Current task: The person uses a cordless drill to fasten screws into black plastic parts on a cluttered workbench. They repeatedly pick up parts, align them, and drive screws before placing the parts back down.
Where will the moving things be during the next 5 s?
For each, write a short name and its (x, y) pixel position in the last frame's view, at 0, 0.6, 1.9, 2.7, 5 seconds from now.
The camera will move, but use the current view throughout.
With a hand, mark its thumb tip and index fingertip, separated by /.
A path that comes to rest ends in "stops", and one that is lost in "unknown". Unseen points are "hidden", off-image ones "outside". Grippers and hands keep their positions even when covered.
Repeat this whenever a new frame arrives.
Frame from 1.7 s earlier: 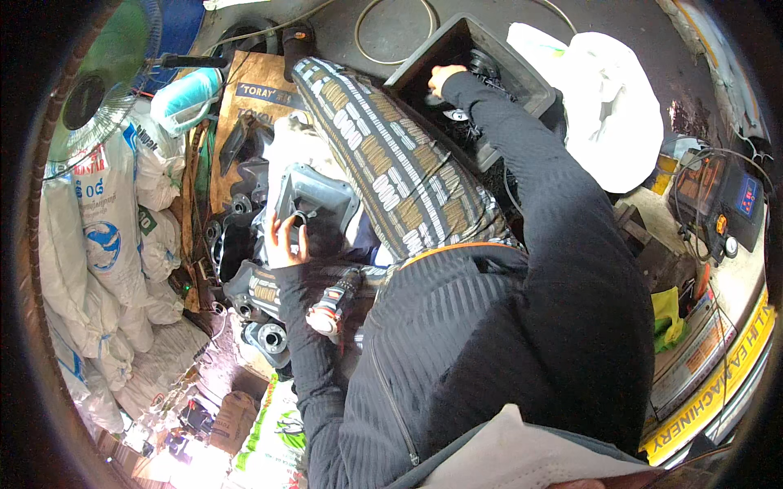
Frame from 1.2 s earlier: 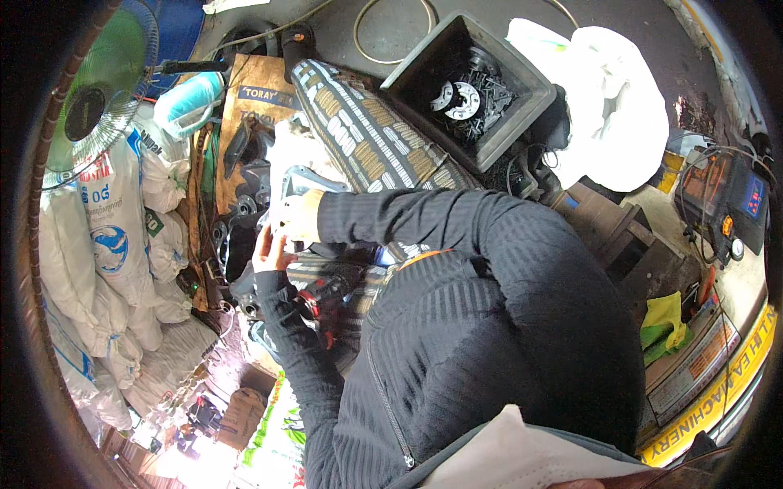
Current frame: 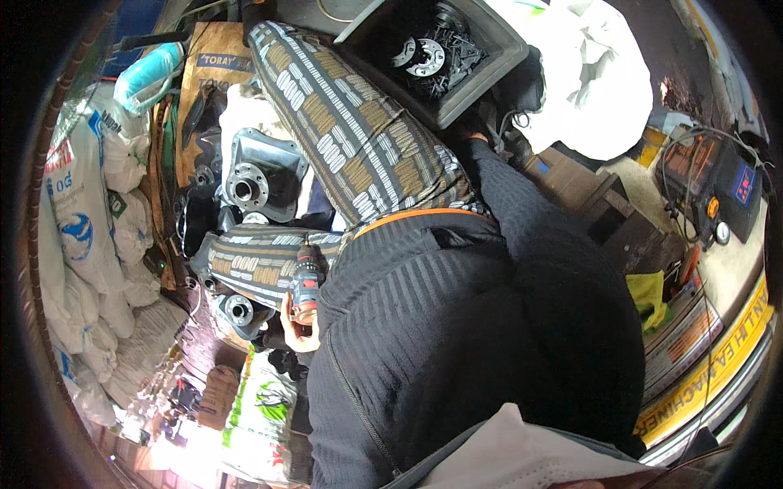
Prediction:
blue and red cordless drill: (306, 284) (306, 280) (312, 282) (326, 276) (326, 276)
handful of small screws: hidden hidden (480, 143) (388, 141) hidden
left hand: (309, 314)/(285, 299) (314, 309)/(284, 290) (331, 308)/(292, 277) (288, 261)/(270, 242) (241, 203)/(242, 194)
right hand: (466, 130)/(468, 134) (463, 130)/(465, 133) (466, 136)/(462, 138) (370, 124)/(388, 147) (253, 176)/(267, 171)

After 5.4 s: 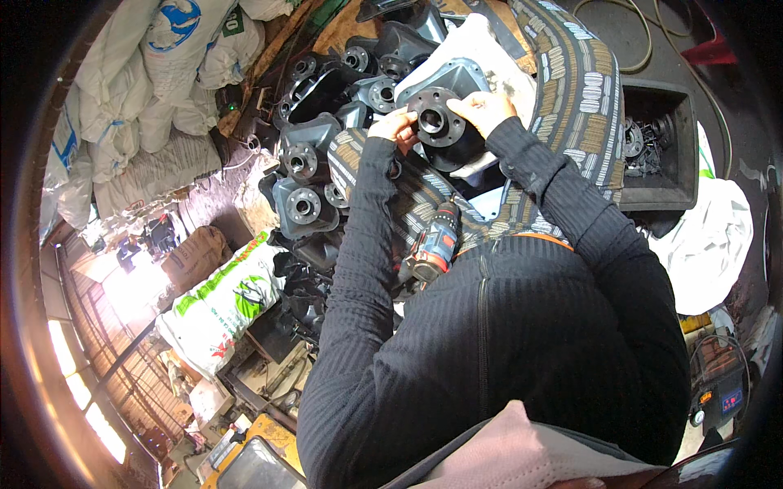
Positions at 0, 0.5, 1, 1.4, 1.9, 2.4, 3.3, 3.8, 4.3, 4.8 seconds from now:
blue and red cordless drill: (436, 244) (436, 244) (436, 244) (436, 244) (436, 244) (345, 180) (365, 169) (372, 179) (377, 183) (398, 186)
left hand: (408, 113)/(410, 108) (419, 108)/(421, 105) (421, 102)/(427, 104) (424, 104)/(428, 104) (400, 257)/(403, 218) (372, 207)/(361, 180) (377, 188)/(368, 160) (364, 182)/(366, 161) (342, 185)/(367, 162) (381, 203)/(385, 142)
right hand: (449, 107)/(459, 113) (460, 110)/(473, 116) (464, 108)/(477, 113) unknown

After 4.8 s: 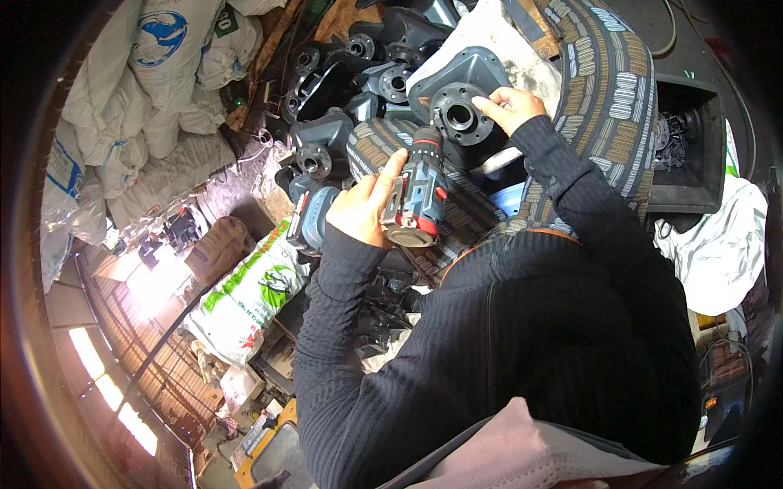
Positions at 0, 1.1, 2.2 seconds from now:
blue and red cordless drill: (416, 193) (372, 143) (428, 229)
left hand: (399, 212)/(398, 152) (379, 173)/(372, 152) (436, 258)/(430, 228)
right hand: (474, 103)/(490, 106) (476, 108)/(491, 112) (518, 138)/(502, 131)

